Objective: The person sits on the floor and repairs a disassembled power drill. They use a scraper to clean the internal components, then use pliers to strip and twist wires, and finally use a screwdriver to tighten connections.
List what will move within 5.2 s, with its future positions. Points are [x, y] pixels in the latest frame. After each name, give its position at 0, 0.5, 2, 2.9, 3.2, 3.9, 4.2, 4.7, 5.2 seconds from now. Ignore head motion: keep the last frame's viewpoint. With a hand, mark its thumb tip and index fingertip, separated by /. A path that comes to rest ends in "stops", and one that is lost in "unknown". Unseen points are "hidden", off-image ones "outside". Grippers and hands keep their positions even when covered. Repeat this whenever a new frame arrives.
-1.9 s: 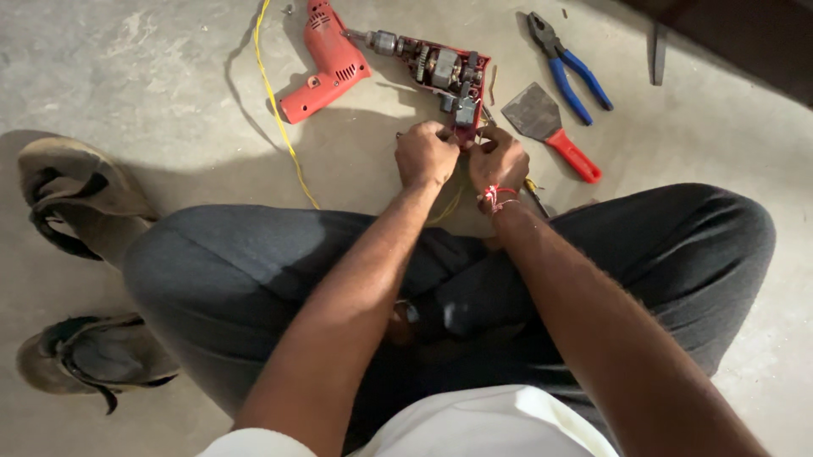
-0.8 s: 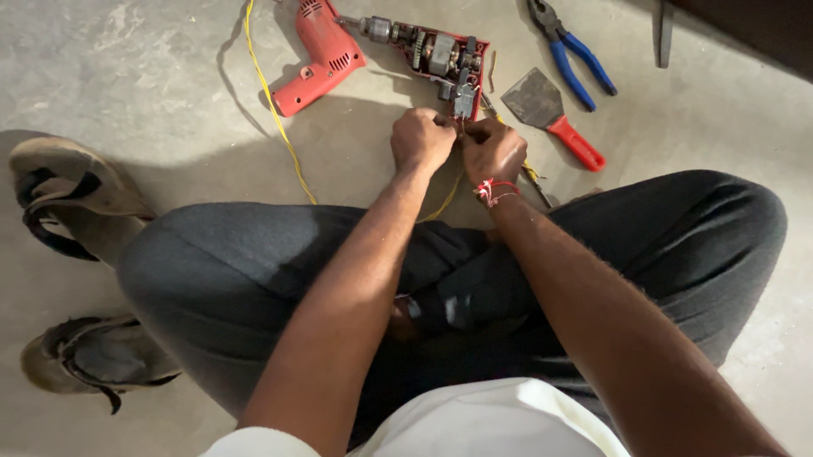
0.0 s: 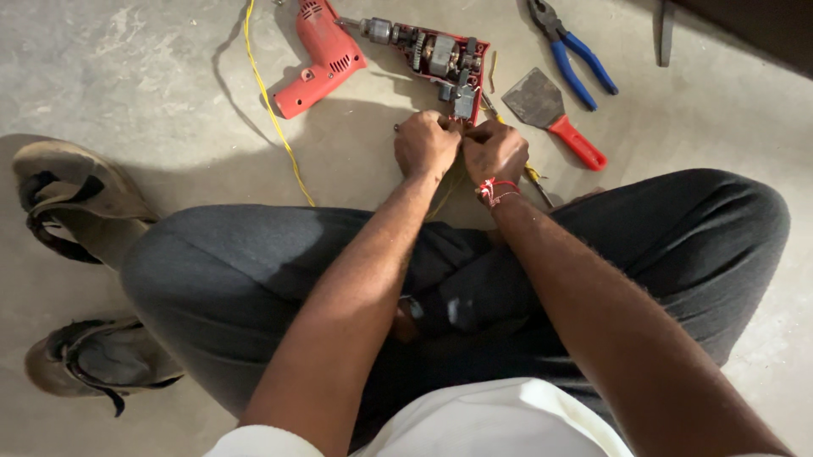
yellow twisted electrical wire: [278, 129] [279, 129] [279, 131] [271, 122] [272, 132] [260, 138] [258, 139] [251, 139] [249, 145]
left hand: [459, 125]/[445, 126] [459, 126]/[446, 128] [459, 128]/[448, 127] [469, 125]/[469, 123] [478, 129]/[484, 126] [472, 130]/[468, 125] [479, 136]/[477, 141] [475, 136]/[467, 132] [475, 138]/[469, 142]
right hand: [468, 135]/[471, 131] [466, 134]/[472, 129] [467, 129]/[473, 123] [473, 136]/[478, 132] [494, 114]/[487, 96] [518, 116]/[522, 123] [498, 133]/[490, 118] [505, 129]/[504, 123] [500, 136]/[499, 128]

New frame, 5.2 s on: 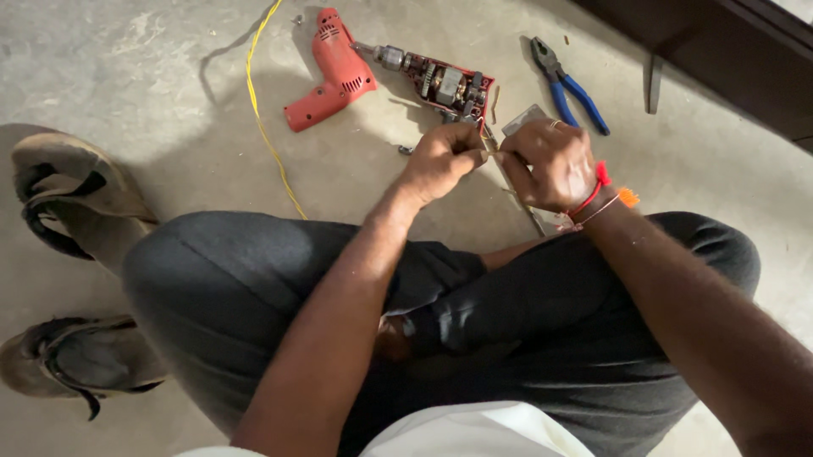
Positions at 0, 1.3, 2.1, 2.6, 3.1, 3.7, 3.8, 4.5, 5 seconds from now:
yellow twisted electrical wire: [267, 142] [260, 146] [265, 147] [261, 145] [262, 146] [276, 130] [276, 130] [283, 129] [283, 132]
left hand: [482, 155]/[476, 159] [478, 145]/[473, 145] [480, 150]/[478, 149] [479, 150]/[474, 156] [483, 143]/[476, 143] [459, 132]/[460, 124] [463, 135]/[466, 130] [456, 156]/[454, 146] [457, 148]/[450, 160]
right hand: [507, 154]/[508, 147] [520, 139]/[519, 125] [503, 149]/[505, 144] [504, 150]/[500, 140] [499, 139]/[499, 141] [470, 137]/[470, 135] [476, 134]/[474, 133] [473, 154]/[473, 154] [469, 156]/[469, 161]

